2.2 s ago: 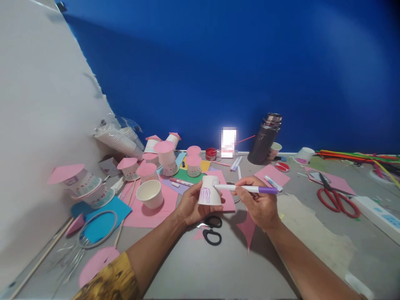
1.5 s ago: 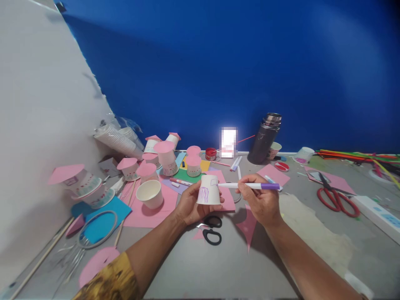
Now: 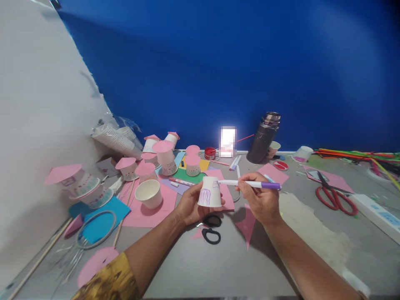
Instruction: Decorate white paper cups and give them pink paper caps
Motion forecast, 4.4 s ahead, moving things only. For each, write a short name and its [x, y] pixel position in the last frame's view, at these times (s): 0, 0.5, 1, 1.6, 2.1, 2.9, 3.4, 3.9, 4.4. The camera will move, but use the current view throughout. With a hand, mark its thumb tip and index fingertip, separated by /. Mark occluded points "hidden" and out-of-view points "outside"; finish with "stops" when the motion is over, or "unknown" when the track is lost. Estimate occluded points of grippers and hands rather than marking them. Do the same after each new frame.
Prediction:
white paper cup with purple drawings: [210, 193] [210, 191] [213, 195] [227, 195] [221, 185] stops
white marker with purple end: [249, 184] [248, 186] [247, 181] [246, 179] [264, 170] [254, 184] [254, 185] [255, 183] [256, 182]
left hand: [205, 181]/[219, 186] [205, 180]/[219, 185] [210, 185]/[219, 186] [218, 194]/[231, 193] [213, 192]/[222, 187] [219, 193]/[220, 182] [219, 193]/[220, 183] [219, 194]/[220, 184] [216, 191]/[220, 182]
right hand: [240, 182]/[239, 185] [239, 184]/[239, 187] [235, 179]/[234, 175] [234, 184]/[234, 171] [255, 169]/[249, 165] [244, 181]/[242, 181] [244, 182]/[240, 183] [246, 180]/[244, 180] [248, 179]/[245, 180]

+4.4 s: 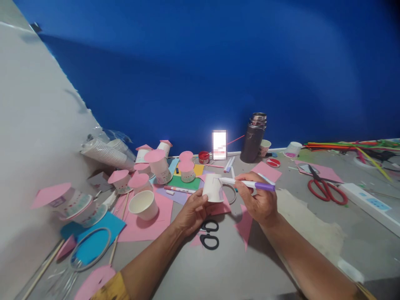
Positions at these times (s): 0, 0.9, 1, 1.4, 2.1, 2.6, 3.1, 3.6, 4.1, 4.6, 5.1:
white marker with purple end: [246, 183] [248, 185] [248, 186] [248, 188] [243, 191] [244, 191] [248, 187] [246, 188] [247, 186] [246, 189] [254, 180]
right hand: [239, 181]/[235, 183] [240, 182]/[236, 184] [239, 183]/[236, 186] [238, 186]/[235, 190] [233, 189]/[230, 191] [236, 187]/[232, 192] [239, 184]/[236, 188] [238, 185]/[234, 188] [239, 184]/[236, 186] [237, 186]/[234, 190] [245, 179]/[241, 178]

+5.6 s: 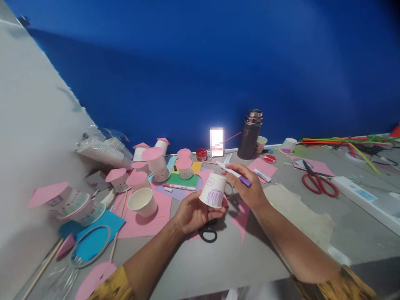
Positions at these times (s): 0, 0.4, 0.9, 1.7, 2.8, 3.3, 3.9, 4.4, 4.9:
white paper cup with purple drawings: [213, 191] [218, 192] [213, 187] [201, 176] [196, 173] stops
white marker with purple end: [235, 173] [233, 176] [246, 167] [224, 179] [225, 188] stops
left hand: [205, 190]/[221, 194] [207, 188]/[225, 193] [205, 193]/[220, 189] [205, 189]/[201, 173] [190, 180]/[198, 175] [188, 180]/[197, 175] [184, 177]/[190, 171] [187, 178]/[195, 173] [188, 180]/[191, 176]
right hand: [228, 173]/[226, 168] [225, 177]/[223, 172] [237, 164]/[236, 161] [225, 184]/[218, 175] [228, 188]/[219, 187] [227, 188]/[219, 186] [252, 170]/[251, 171] [233, 176]/[235, 170] [237, 171]/[232, 165]

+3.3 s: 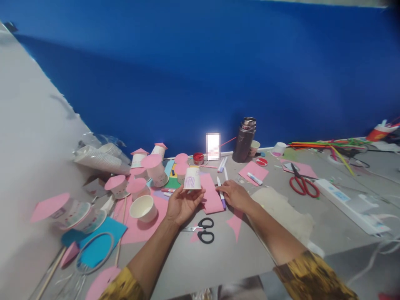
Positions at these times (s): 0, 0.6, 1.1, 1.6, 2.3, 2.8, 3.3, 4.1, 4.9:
white paper cup with purple drawings: [193, 178] [190, 176] [192, 178] [193, 178] [199, 183] [199, 184] [200, 184] [199, 189] [199, 188]
white marker with teal end: [226, 175] [226, 175] [228, 175] [230, 173] [221, 197] [221, 202] [225, 199] [224, 203] [225, 203]
left hand: [187, 186]/[195, 180] [183, 183]/[188, 177] [186, 184]/[193, 179] [186, 186]/[189, 183] [192, 192]/[198, 188] [195, 189]/[200, 187] [194, 190]/[201, 185] [197, 193]/[204, 192] [194, 189]/[203, 190]
right hand: [223, 191]/[215, 190] [246, 174]/[245, 175] [229, 180]/[230, 173] [232, 176]/[227, 170] [221, 191]/[221, 189] [222, 194]/[221, 194] [226, 191]/[225, 193] [225, 194]/[224, 197] [225, 195]/[223, 198]

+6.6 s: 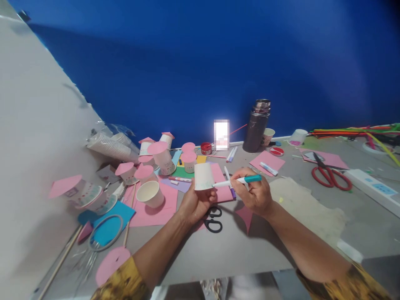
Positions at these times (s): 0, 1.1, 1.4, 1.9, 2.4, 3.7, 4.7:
white marker with teal end: [238, 181] [243, 177] [239, 182] [243, 176] [243, 176] [240, 179] [241, 166]
left hand: [202, 177]/[209, 180] [205, 180]/[213, 174] [205, 181]/[212, 172] [203, 176]/[213, 177] [205, 177]/[213, 175] [214, 185]/[214, 179] [214, 190]/[200, 170]
right hand: [234, 181]/[233, 185] [240, 176]/[238, 180] [236, 180]/[235, 183] [238, 177]/[237, 180] [238, 175]/[237, 179] [237, 177]/[235, 180] [243, 177]/[238, 165]

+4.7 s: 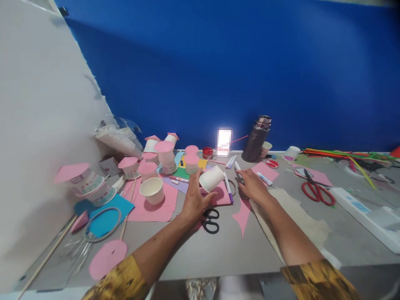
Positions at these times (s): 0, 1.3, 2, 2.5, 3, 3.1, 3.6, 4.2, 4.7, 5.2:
white paper cup with purple drawings: [212, 178] [221, 181] [198, 167] [206, 172] [199, 170] [199, 171] [200, 173] [198, 169] [200, 170] [200, 171]
white marker with teal end: [239, 173] hidden [241, 181] stops
thin red paintbrush: [237, 141] [237, 141] [237, 141] [237, 141] [232, 140] [232, 137] [217, 136] [235, 156] [237, 163] [239, 162]
left hand: [215, 192]/[204, 172] [214, 184]/[212, 188] [197, 175]/[196, 177] [205, 179]/[202, 183] [201, 177]/[198, 182] [201, 177]/[198, 182] [203, 178]/[198, 184] [202, 176]/[199, 181] stops
right hand: [240, 184]/[236, 172] [231, 181]/[227, 167] [255, 166]/[251, 165] [244, 149]/[245, 150] [228, 133]/[231, 134] [227, 132]/[229, 133] [215, 138]/[214, 141] [240, 151]/[238, 156] [232, 162]/[230, 164] [233, 161]/[231, 163]

